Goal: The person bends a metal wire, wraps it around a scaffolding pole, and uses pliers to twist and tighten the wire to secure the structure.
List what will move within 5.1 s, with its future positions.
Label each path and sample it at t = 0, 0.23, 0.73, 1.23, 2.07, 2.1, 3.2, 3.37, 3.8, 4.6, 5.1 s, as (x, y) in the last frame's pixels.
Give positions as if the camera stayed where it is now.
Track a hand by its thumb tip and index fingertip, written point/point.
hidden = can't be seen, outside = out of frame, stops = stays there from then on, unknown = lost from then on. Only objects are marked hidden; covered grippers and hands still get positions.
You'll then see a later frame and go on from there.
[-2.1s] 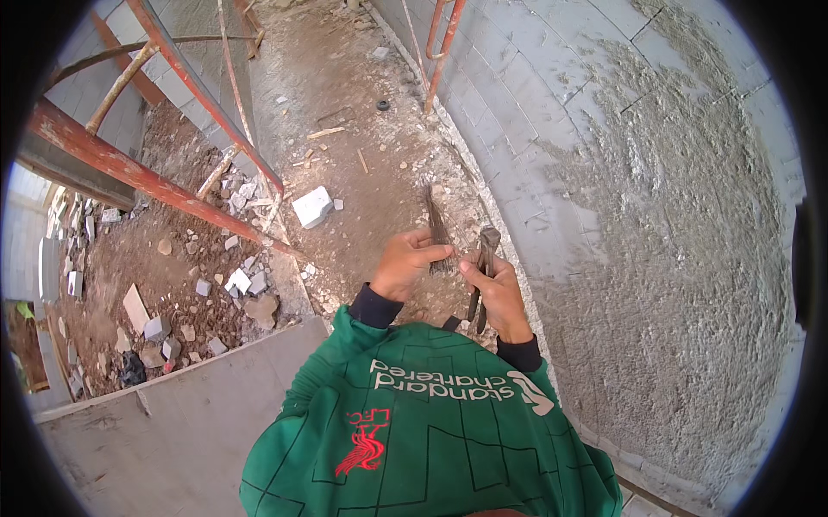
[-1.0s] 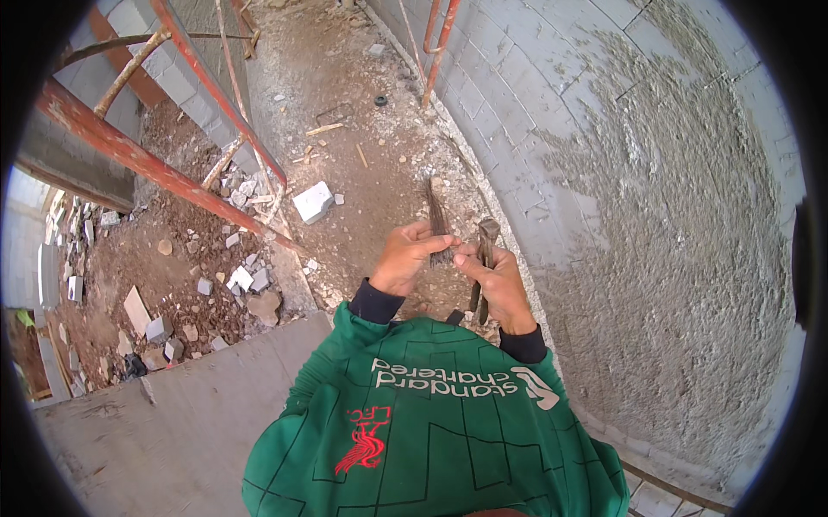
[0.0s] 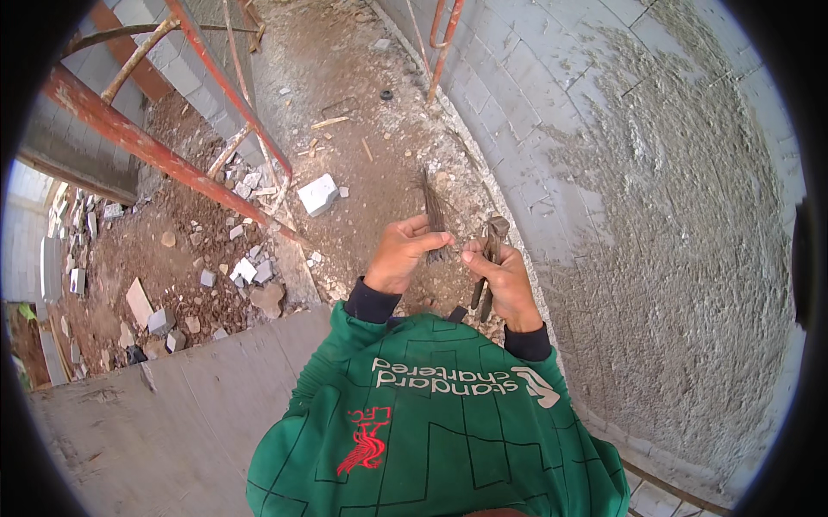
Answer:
bundle of tie wires: (433, 215) (436, 212) (444, 197) (446, 188) (445, 182) (446, 181) (440, 179) (447, 189) (442, 206) (385, 217) (346, 204)
metal pincer pliers: (490, 261) (489, 260) (499, 255) (498, 254) (503, 258) (502, 258) (504, 255) (501, 253) (492, 248) (624, 267) (536, 242)
thin strands of tie wire: hidden (458, 217) (467, 210) (469, 209) (473, 217) (474, 217) (475, 216) (477, 221) (494, 221) (541, 221) (485, 208)
left hand: (447, 237)/(448, 224) (451, 239)/(451, 222) (456, 231)/(457, 213) (460, 230)/(462, 212) (461, 234)/(462, 214) (461, 234)/(463, 215) (460, 228)/(465, 221) (463, 230)/(470, 231) (457, 235)/(458, 238) (404, 222)/(400, 225) (439, 214)/(448, 223)
right hand: (465, 255)/(467, 251) (465, 256)/(467, 253) (476, 248)/(475, 244) (472, 247)/(474, 245) (479, 250)/(479, 249) (478, 250)/(478, 250) (483, 241)/(481, 243) (480, 238)/(478, 242) (476, 251)/(480, 250) (621, 237)/(608, 242) (520, 217)/(515, 221)

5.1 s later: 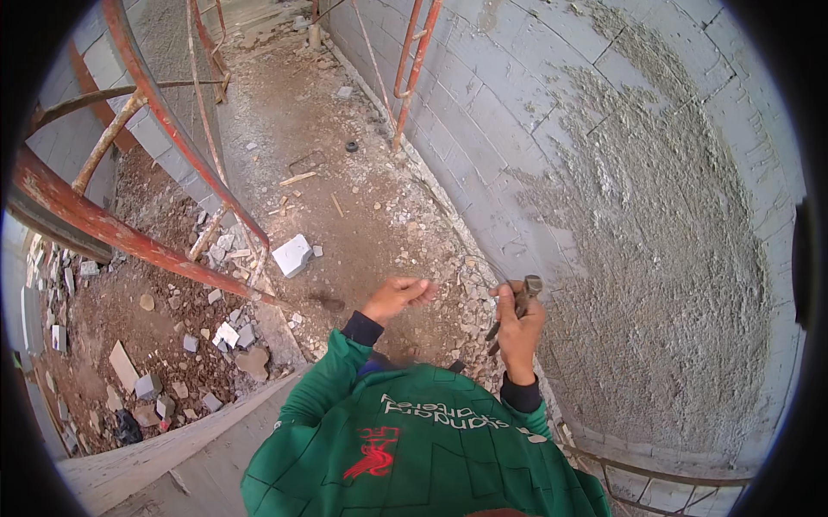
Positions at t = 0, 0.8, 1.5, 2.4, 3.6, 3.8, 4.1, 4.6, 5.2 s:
metal pincer pliers: (519, 308) (466, 319) (456, 277) hidden hidden hidden hidden hidden hidden
thin strands of tie wire: (468, 282) (449, 296) (372, 261) (428, 249) (465, 222) (465, 228) (461, 238) (462, 217) (511, 199)
left hand: (422, 284)/(430, 290) (448, 285)/(452, 287) (383, 261)/(385, 263) (422, 256)/(427, 256) (406, 175)/(419, 169) (408, 175)/(421, 176) (450, 196)/(456, 194) (461, 189)/(468, 188) (502, 234)/(506, 237)
right hand: (502, 287)/(497, 290) (449, 309)/(449, 303) (443, 252)/(457, 245) (460, 238)/(450, 244) (471, 276)/(468, 273) (474, 278)/(470, 273) (471, 285)/(468, 282) (493, 292)/(493, 280) (499, 345)/(495, 335)

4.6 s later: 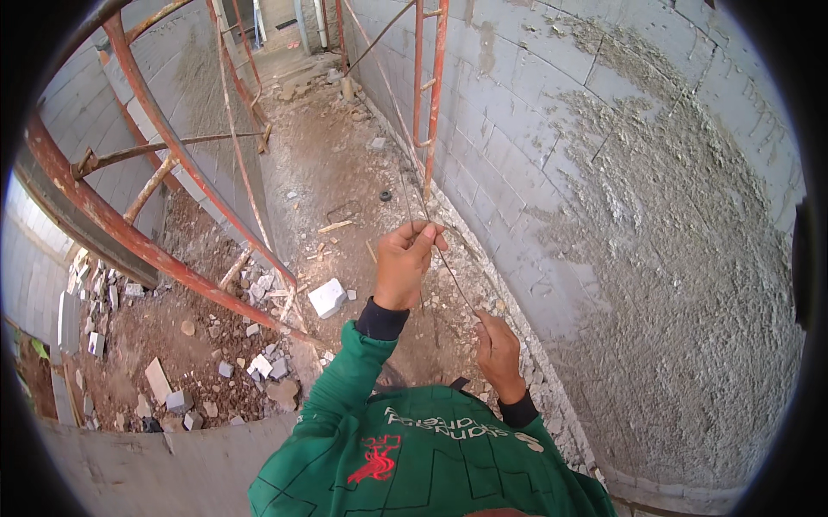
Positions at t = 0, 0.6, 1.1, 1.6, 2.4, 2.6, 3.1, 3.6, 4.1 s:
thin strands of tie wire: (440, 255) (486, 234) (518, 267) (568, 275) (582, 271) (572, 268) (524, 262) (533, 267) (524, 247)
left hand: (431, 229)/(439, 227) (478, 268)/(484, 272) (490, 303)/(498, 308) (478, 325)/(478, 340) (491, 330)/(501, 340) (506, 316)/(514, 325) (523, 268)/(521, 264) (517, 269)/(522, 269) (508, 256)/(521, 249)
right hand: (480, 327)/(478, 315) (499, 382)/(498, 373) (513, 285)/(502, 286) (584, 258)/(566, 254) (583, 262)/(564, 260) (563, 265)/(546, 268) (524, 292)/(515, 293) (529, 278)/(524, 276) (518, 263)/(512, 260)

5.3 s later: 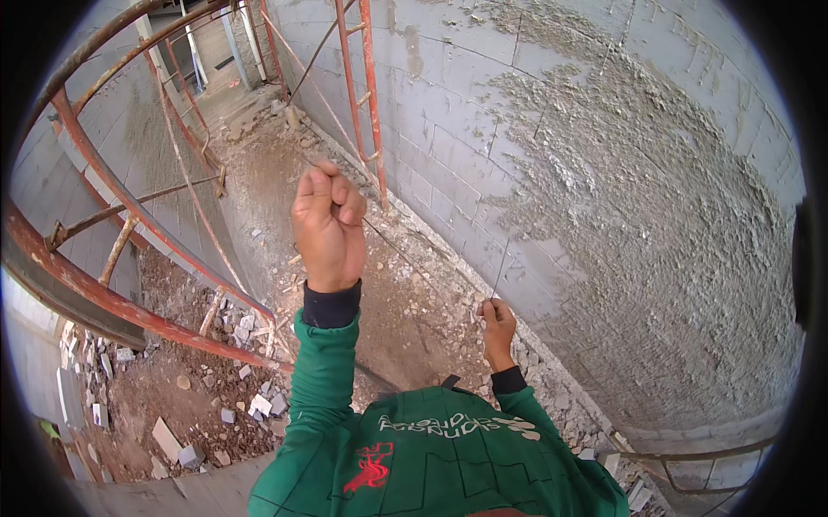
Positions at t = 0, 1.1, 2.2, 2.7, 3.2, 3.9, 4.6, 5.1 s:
thin strands of tie wire: (414, 262) (449, 247) (461, 249) (462, 267) (459, 255) (453, 272) (457, 280) (461, 308)
left hand: (311, 170)/(332, 171) (430, 226)/(442, 218) (456, 251)/(467, 264) (461, 269)/(465, 282) (458, 247)/(466, 255) (454, 282)/(461, 288) (447, 290)/(447, 297) (448, 320)/(445, 329)
right hand: (487, 303)/(482, 302) (473, 276)/(470, 267) (479, 269)/(478, 251) (475, 266)/(473, 257) (459, 289)/(460, 262) (471, 288)/(439, 262) (476, 279)/(476, 281) (474, 302)/(466, 303)

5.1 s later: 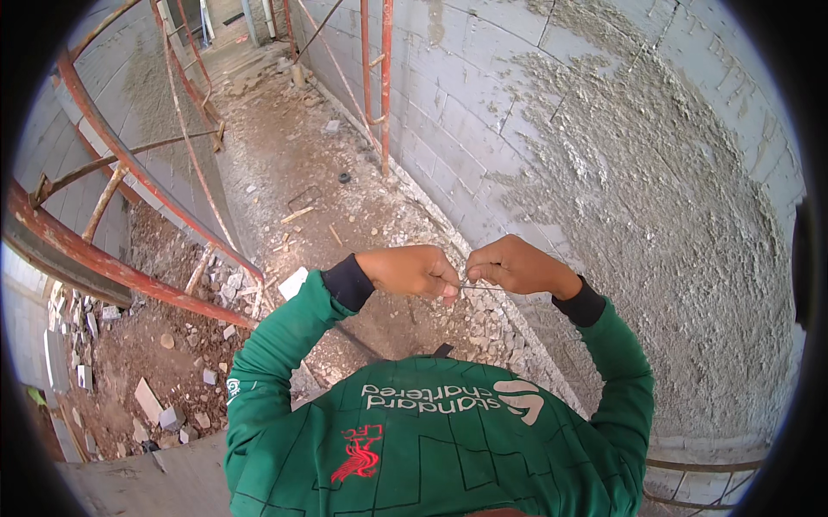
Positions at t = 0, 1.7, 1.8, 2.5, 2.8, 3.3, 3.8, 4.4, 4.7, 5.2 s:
thin strands of tie wire: (464, 284) (457, 273) (458, 273) (457, 269) (452, 269) (467, 269) (456, 266) (457, 266) (460, 255) (451, 278)
left hand: (451, 296)/(446, 305) (445, 278)/(434, 289) (445, 279)/(434, 288) (441, 272)/(438, 276) (434, 270)/(430, 274) (451, 279)/(444, 278) (451, 276)/(452, 284) (444, 275)/(444, 274) (447, 266)/(451, 254) (447, 276)/(445, 279)
right hand: (479, 280)/(470, 280) (474, 283)/(465, 268) (475, 280)/(467, 269) (472, 279)/(467, 275) (473, 290)/(467, 276) (481, 276)/(479, 258) (461, 278)/(457, 267) (471, 273)/(465, 267) (473, 262)/(469, 260) (477, 288)/(462, 276)

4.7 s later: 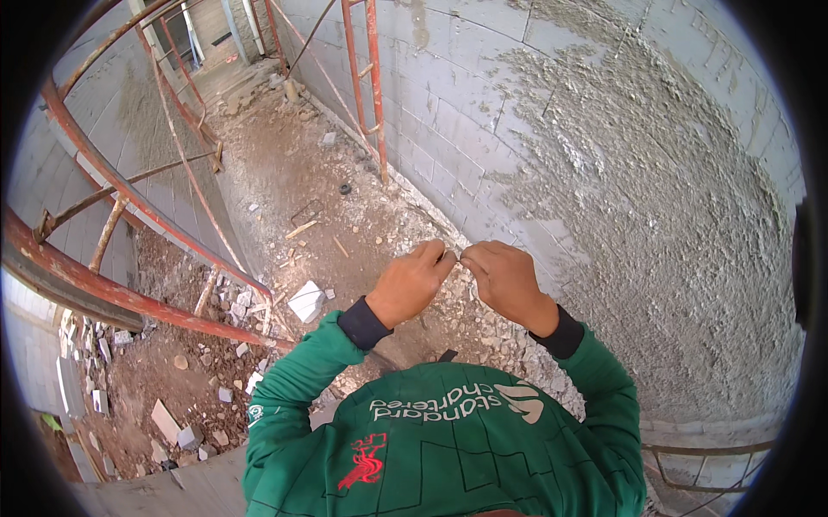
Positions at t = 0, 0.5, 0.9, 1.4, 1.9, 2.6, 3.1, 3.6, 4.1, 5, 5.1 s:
thin strands of tie wire: (459, 260) (451, 285) (461, 260) (456, 275) (464, 274) (461, 267) (460, 283) (458, 275) (454, 268) (451, 282) (448, 278)
left hand: (447, 272)/(450, 260) (447, 283)/(446, 286) (441, 272)/(439, 265) (450, 290)/(448, 293) (454, 282)/(461, 274) (452, 278)/(450, 274) (454, 299)/(449, 299) (434, 282)/(439, 276) (443, 269)/(442, 264) (428, 287)/(437, 278) (432, 284)/(437, 278)
right hand: (472, 267)/(468, 264) (478, 292)/(461, 281) (471, 270)/(468, 266) (474, 277)/(469, 274) (477, 276)/(474, 281) (473, 269)/(476, 272) (474, 280)/(471, 276) (467, 272)/(466, 288) (474, 274)/(467, 263) (458, 277)/(457, 301) (453, 275)/(457, 297)

